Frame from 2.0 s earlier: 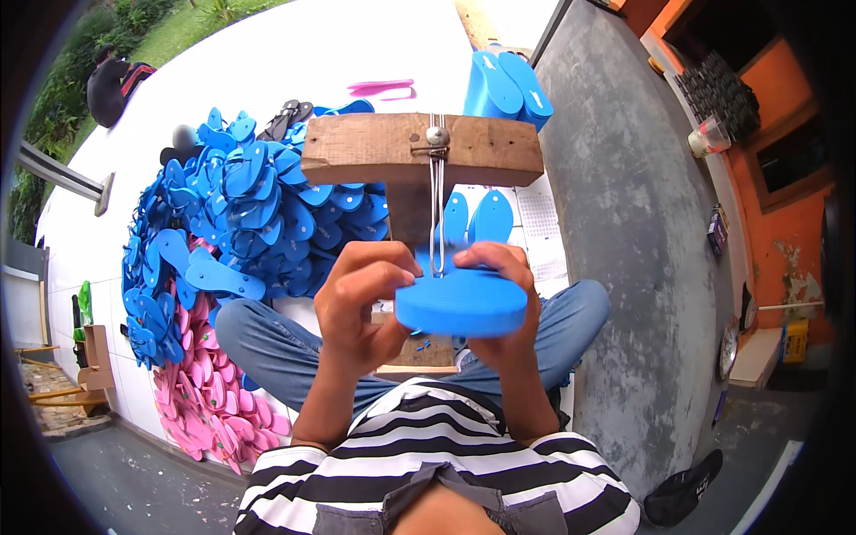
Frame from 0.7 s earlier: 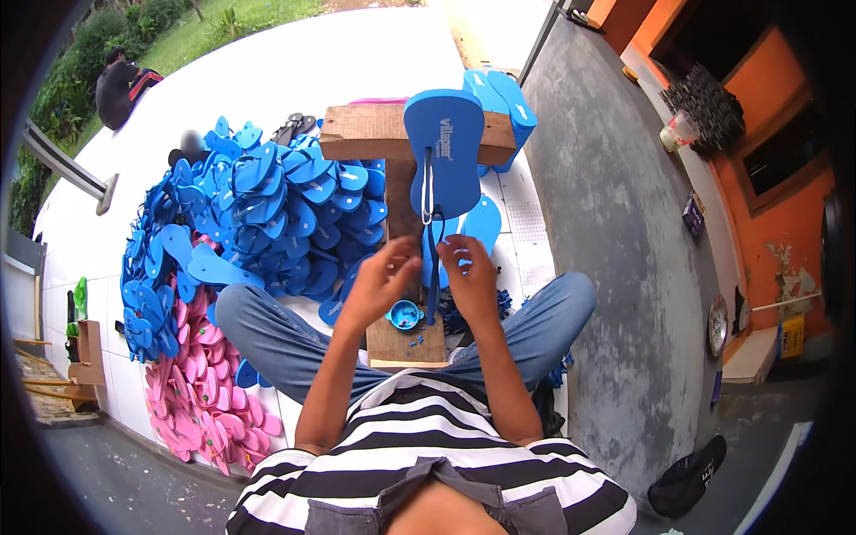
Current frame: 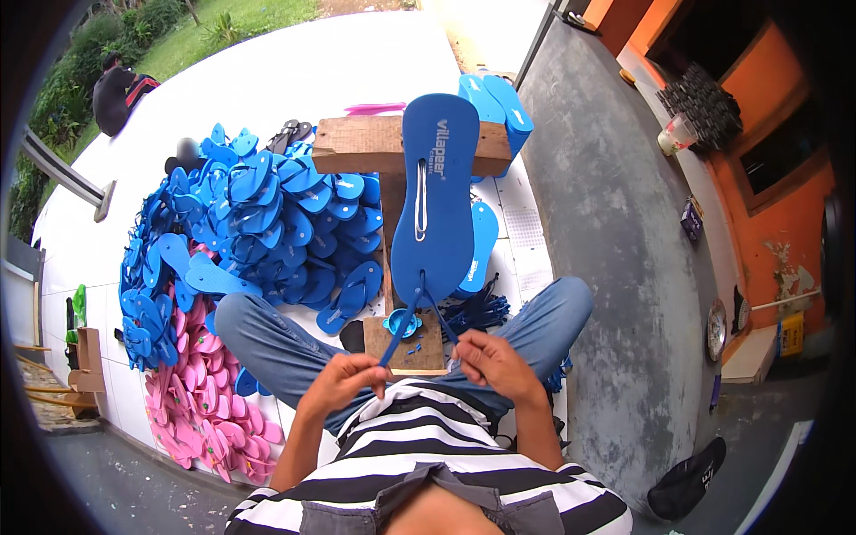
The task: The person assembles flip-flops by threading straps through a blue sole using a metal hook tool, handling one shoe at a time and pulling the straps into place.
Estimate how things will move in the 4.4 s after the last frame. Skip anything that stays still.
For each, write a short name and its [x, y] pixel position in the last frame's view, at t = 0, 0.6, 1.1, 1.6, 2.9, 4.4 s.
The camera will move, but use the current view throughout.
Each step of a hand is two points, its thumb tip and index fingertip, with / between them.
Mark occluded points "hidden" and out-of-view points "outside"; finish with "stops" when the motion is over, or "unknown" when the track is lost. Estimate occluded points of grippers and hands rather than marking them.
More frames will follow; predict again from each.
blue flip-flop sole with white logo: [435, 198] [437, 169] [437, 169] [437, 169] [438, 248] [466, 334]
blue flip-flop strap: [412, 318] [412, 273] [435, 270] [433, 275] [401, 375] hidden
left hand: [379, 373]/[386, 379] [408, 303]/[414, 305] [418, 256]/[424, 261] [405, 134]/[396, 108] [433, 205]/[445, 208] [464, 284]/[450, 266]
right hand: [460, 350]/[456, 359] [458, 292]/[455, 272] [444, 273]/[439, 263] [428, 243]/[438, 243] [427, 227]/[433, 196] [427, 293]/[443, 248]

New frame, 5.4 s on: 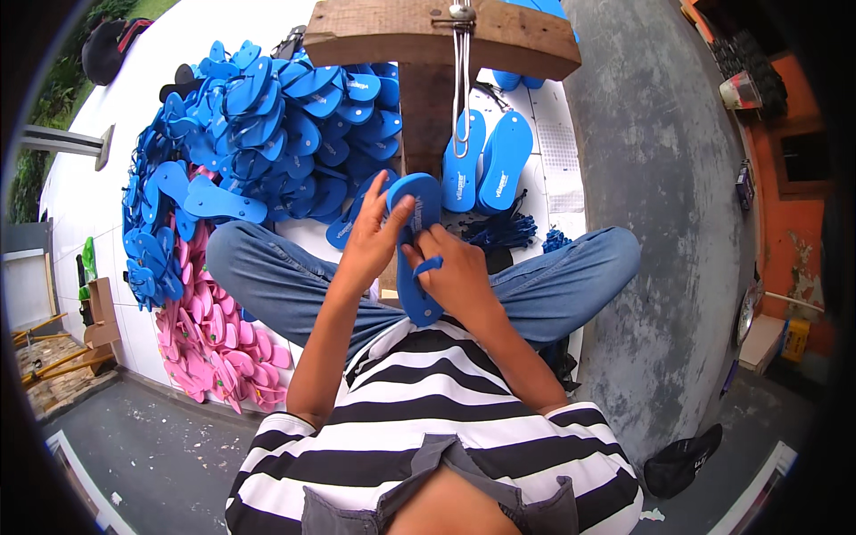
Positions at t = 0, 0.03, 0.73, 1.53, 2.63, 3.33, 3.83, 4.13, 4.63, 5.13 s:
blue flip-flop sole with white logo: [417, 247] [416, 248] [410, 222] [438, 134] [427, 62] [427, 62] [427, 67] [425, 88] [438, 113] [429, 351]
blue flip-flop strap: [427, 266] [426, 266] [439, 304] [402, 291] [390, 144] [494, 120] [443, 147] [450, 130] [441, 199] [392, 196]
left hand: [407, 200]/[404, 190] [409, 205]/[402, 190] [418, 234]/[402, 200] [460, 139]/[404, 73] [402, 246]/[422, 233] [429, 185]/[441, 177] outside [458, 44]/[435, 20] [442, 63]/[432, 56] [453, 419]/[438, 417]
right hand: [407, 253]/[424, 252] [407, 253]/[422, 251] [442, 231]/[448, 195] [466, 171]/[490, 156] [437, 259]/[431, 253] [519, 135]/[486, 155] [468, 140]/[447, 160] [477, 119]/[455, 141] [511, 83]/[454, 62] [427, 351]/[444, 320]

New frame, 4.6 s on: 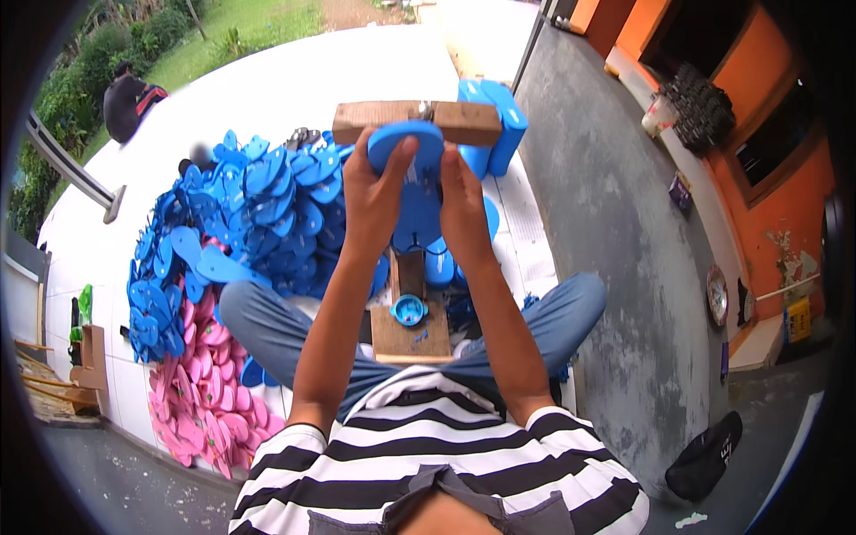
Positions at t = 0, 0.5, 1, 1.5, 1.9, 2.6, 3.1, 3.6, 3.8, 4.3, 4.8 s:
blue flip-flop sole with white logo: [415, 185] [416, 356] [406, 331] [332, 270] [349, 224] [355, 240] [365, 251] [380, 263] [378, 284] [282, 205] [261, 190]
blue flip-flop strap: [420, 246] [384, 257] [360, 265] [343, 270] [355, 196] [352, 220] [358, 231] [378, 246] [381, 263] hidden hidden
blue flip-flop with strap: [377, 274] [377, 274] [377, 274] [377, 274] [377, 274] [433, 241] [397, 248] [370, 246] [362, 258] [261, 180] [275, 185]
left hand: [413, 142]/[407, 140] [439, 391]/[423, 372] [416, 330]/[395, 310] [312, 261]/[302, 253] [331, 259]/[326, 229] [355, 255]/[371, 258] [366, 284]/[375, 276] [361, 308]/[378, 295] [366, 315]/[379, 312] [275, 204]/[270, 202] [282, 217]/[272, 216]
right hand: [454, 151]/[422, 145] [415, 354]/[425, 315] [413, 328]/[416, 305] [383, 284]/[382, 262] [371, 282]/[360, 265] [441, 333]/[488, 297] [406, 332]/[444, 277] [376, 319]/[417, 264] [376, 322]/[410, 266] [384, 306]/[399, 273] [435, 276]/[452, 261]

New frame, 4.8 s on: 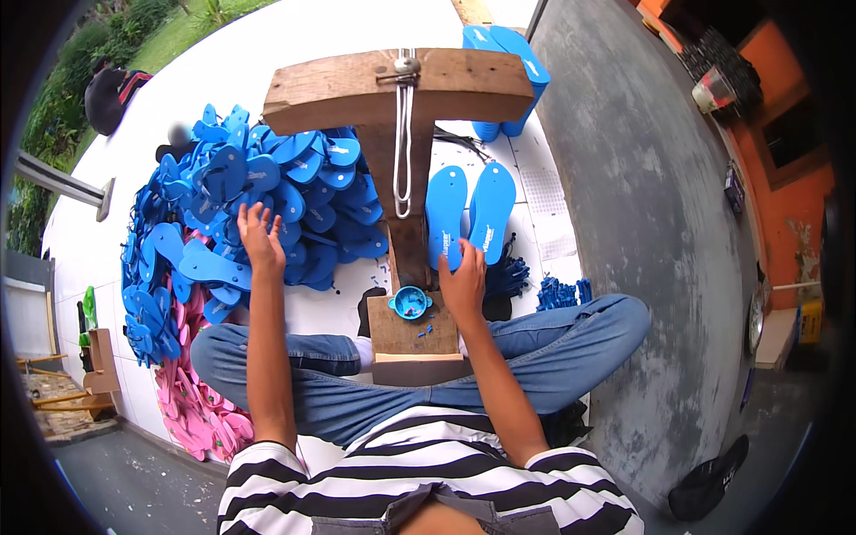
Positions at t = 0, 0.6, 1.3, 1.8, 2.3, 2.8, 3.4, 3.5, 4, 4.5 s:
blue strapless flip-flop sole: [445, 217] [454, 209] [336, 237] [384, 265] [341, 257] [344, 253] [335, 250] [328, 245] [310, 244] [354, 253]
left hand: [257, 204]/[248, 202] [401, 248]/[401, 236] [329, 236]/[317, 211] [375, 273]/[370, 242] [340, 263]/[322, 233] [344, 256]/[328, 226] [325, 258]/[301, 223] [319, 255]/[292, 219] [294, 255]/[270, 227] [344, 262]/[324, 232]
right hand: [439, 260]/[460, 241] [434, 253]/[480, 227] [420, 317]/[422, 290] [421, 327]/[417, 293] [492, 281]/[450, 227] [450, 211]/[422, 152] [411, 216]/[404, 149] [444, 216]/[420, 158] [420, 215]/[414, 149] [399, 201]/[424, 174]

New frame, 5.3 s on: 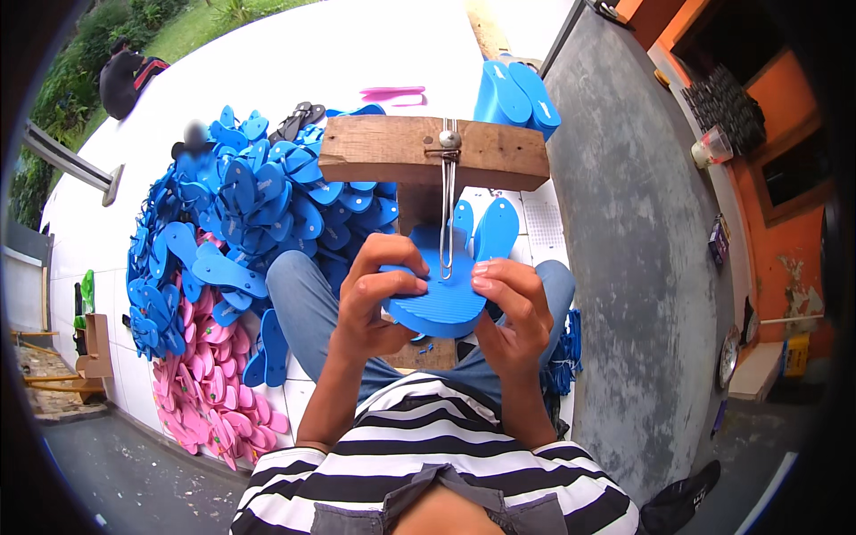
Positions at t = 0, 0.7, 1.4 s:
blue strapless flip-flop sole: [436, 284] [432, 173] [430, 174]
left hand: [439, 311]/[420, 280] [437, 184]/[397, 137] [419, 293]/[412, 272]
right hand: [457, 301]/[476, 279] [461, 204]/[490, 175] [478, 256]/[519, 245]

